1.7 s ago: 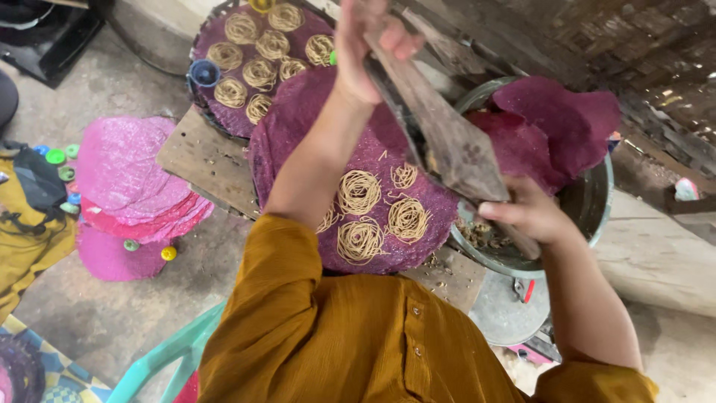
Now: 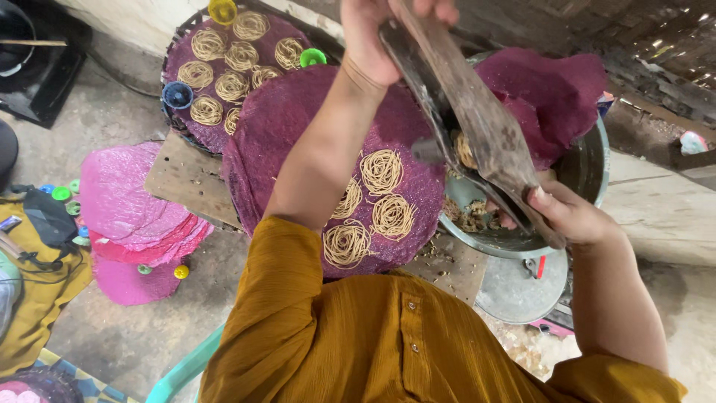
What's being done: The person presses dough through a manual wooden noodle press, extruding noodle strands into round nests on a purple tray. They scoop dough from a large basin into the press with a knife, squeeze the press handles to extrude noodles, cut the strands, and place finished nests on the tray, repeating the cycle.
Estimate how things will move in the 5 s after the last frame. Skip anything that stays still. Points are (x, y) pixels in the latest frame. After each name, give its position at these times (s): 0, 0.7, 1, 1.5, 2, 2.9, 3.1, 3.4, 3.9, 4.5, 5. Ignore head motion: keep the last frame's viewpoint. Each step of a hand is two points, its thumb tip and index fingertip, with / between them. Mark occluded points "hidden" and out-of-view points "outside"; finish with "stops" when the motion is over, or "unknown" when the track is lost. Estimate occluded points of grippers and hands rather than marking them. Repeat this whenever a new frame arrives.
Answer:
wooden noodle press: (481, 134) (459, 148) (467, 144) (457, 149) (466, 168) (416, 133) (303, 176) (146, 289) (181, 274) (181, 270) (337, 176)
round purple tray with noodle nests: (333, 171) (333, 171) (333, 171) (333, 171) (333, 171) (333, 171) (333, 171) (341, 171) (362, 160) (353, 161) (342, 171)
right hand: (534, 195)/(496, 199) (501, 194)/(488, 209) (509, 199)/(505, 199) (498, 203)/(501, 193) (494, 217)/(500, 193) (465, 177)/(441, 154) (448, 116)/(452, 102) (434, 146)/(429, 146) (427, 233)/(417, 230) (417, 231)/(411, 228) (446, 258)/(415, 244)

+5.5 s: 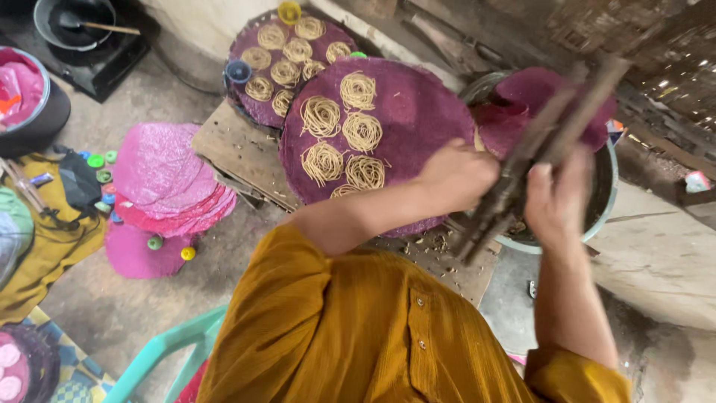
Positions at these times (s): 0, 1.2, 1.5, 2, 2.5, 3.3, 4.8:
wooden noodle press: (531, 166) (450, 117) (433, 114) (432, 114) (437, 115) (437, 121) (488, 195)
long knife with brown wooden handle: hidden (569, 245) (567, 250) (511, 263) (517, 258) (519, 264) (660, 189)
left hand: (479, 187)/(486, 174) (483, 127)/(497, 100) (471, 143)/(474, 114) (466, 145)/(474, 115) (469, 151)/(477, 121) (466, 157)/(477, 125) (486, 195)/(487, 182)
right hand: (535, 169)/(533, 164) (516, 201)/(530, 189) (528, 225)/(525, 217) (481, 239)/(476, 230) (487, 236)/(479, 224) (483, 240)/(478, 235) (628, 200)/(614, 178)

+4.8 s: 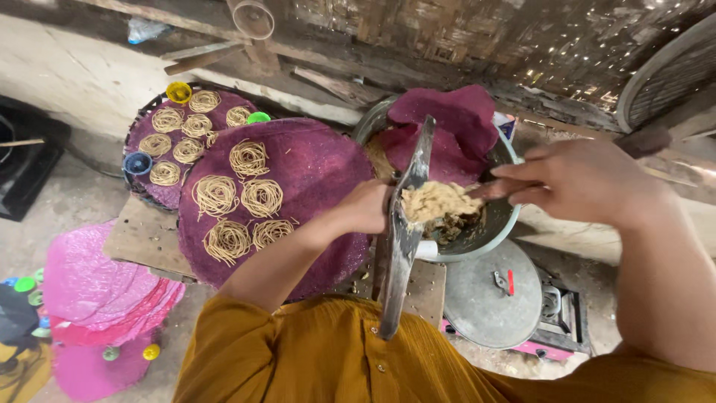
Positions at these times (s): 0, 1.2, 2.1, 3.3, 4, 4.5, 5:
wooden noodle press: (405, 218) (412, 190) (402, 207) (398, 187) (406, 201) (414, 185) (420, 190)
long knife with brown wooden handle: (537, 179) (528, 158) (514, 188) (531, 206) (521, 199) (489, 201) (483, 199)
left hand: (402, 220)/(402, 206) (410, 194)/(402, 185) (405, 203)/(394, 190) (400, 189)/(391, 183) (402, 203)/(392, 191) (413, 187)/(405, 179) (420, 186)/(417, 178)
right hand: (512, 197)/(498, 179) (491, 183)/(479, 167) (456, 195)/(451, 191) (516, 212)/(528, 196) (479, 202)/(478, 190) (482, 207)/(494, 202) (470, 206)/(479, 201)

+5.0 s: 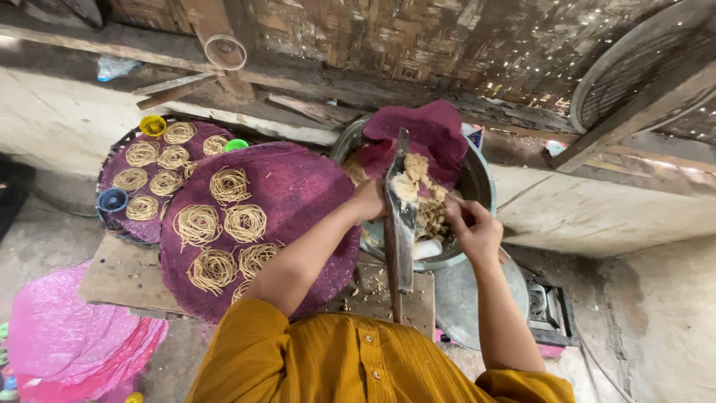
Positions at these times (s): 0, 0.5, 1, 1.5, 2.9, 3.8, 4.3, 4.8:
wooden noodle press: (401, 201) (337, 173) (304, 156) (394, 209) (251, 166) (343, 241) (360, 227) (387, 255)
long knife with brown wooden handle: (461, 205) (473, 233) (438, 240) (440, 231) hidden hidden hidden hidden
left hand: (400, 198)/(397, 191) (364, 172)/(372, 159) (319, 160)/(332, 143) (387, 186)/(396, 167) (306, 165)/(285, 123) (319, 244)/(317, 223) (347, 240)/(340, 213) (322, 211)/(325, 124)
right hand: (449, 212)/(457, 207) (470, 234)/(475, 228) (437, 240)/(440, 231) (438, 233)/(442, 231) (474, 207)/(445, 197) (354, 285)/(361, 229) (390, 303)/(387, 222) (470, 284)/(397, 280)

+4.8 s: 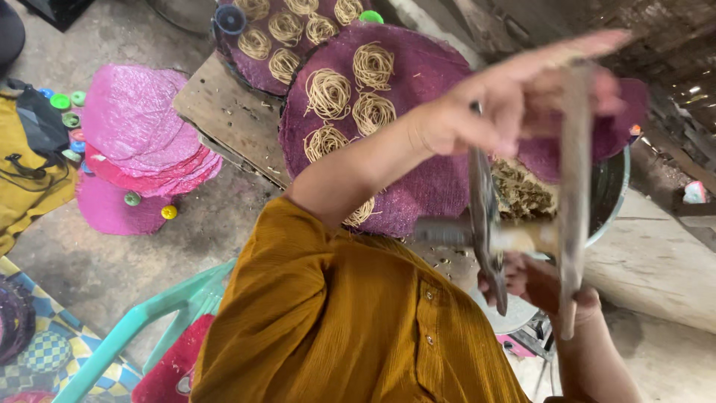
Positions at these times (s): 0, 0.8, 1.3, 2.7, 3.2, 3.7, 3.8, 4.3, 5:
wooden noodle press: (526, 229) (480, 201) (467, 198) (499, 200) (348, 160) (260, 159) (264, 159) (274, 160) (280, 161)
left hand: (503, 155)/(578, 54) (415, 26)/(446, 67) (394, 31)/(426, 70) (427, 160)/(422, 146) (364, 152)/(388, 135) (284, 151)/(320, 147) (283, 150)/(320, 148) (287, 135)/(329, 143) (289, 123)/(334, 146)
right hand: (590, 298)/(490, 249) (524, 289)/(488, 254) (504, 293)/(479, 254) (504, 286)/(484, 249) (462, 204)/(456, 171) (420, 170)/(408, 168) (417, 173)/(405, 171) (411, 164)/(392, 154) (439, 172)/(430, 172)

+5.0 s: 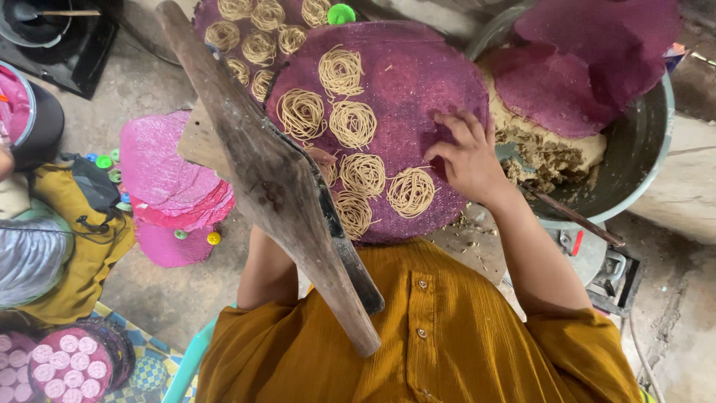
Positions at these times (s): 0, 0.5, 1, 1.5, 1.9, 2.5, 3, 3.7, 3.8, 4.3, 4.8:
wooden noodle press: (277, 188) (280, 191) (386, 142) (485, 135) (452, 106) (466, 119) (452, 135) (460, 131) (460, 125) (484, 130) (491, 136)
left hand: (275, 150)/(326, 159) (281, 149)/(304, 143) (386, 163)/(374, 138) outside outside outside outside (442, 107)/(447, 116) (435, 105)/(440, 117) outside outside
right hand: (441, 158)/(431, 161) (459, 184)/(448, 185) (520, 206)/(504, 164) (565, 193)/(487, 184) (514, 145)/(489, 154) (532, 180)/(525, 185) (512, 194)/(508, 194) (510, 199)/(501, 180) (510, 195)/(501, 176) (549, 193)/(517, 199) (543, 173)/(530, 188)

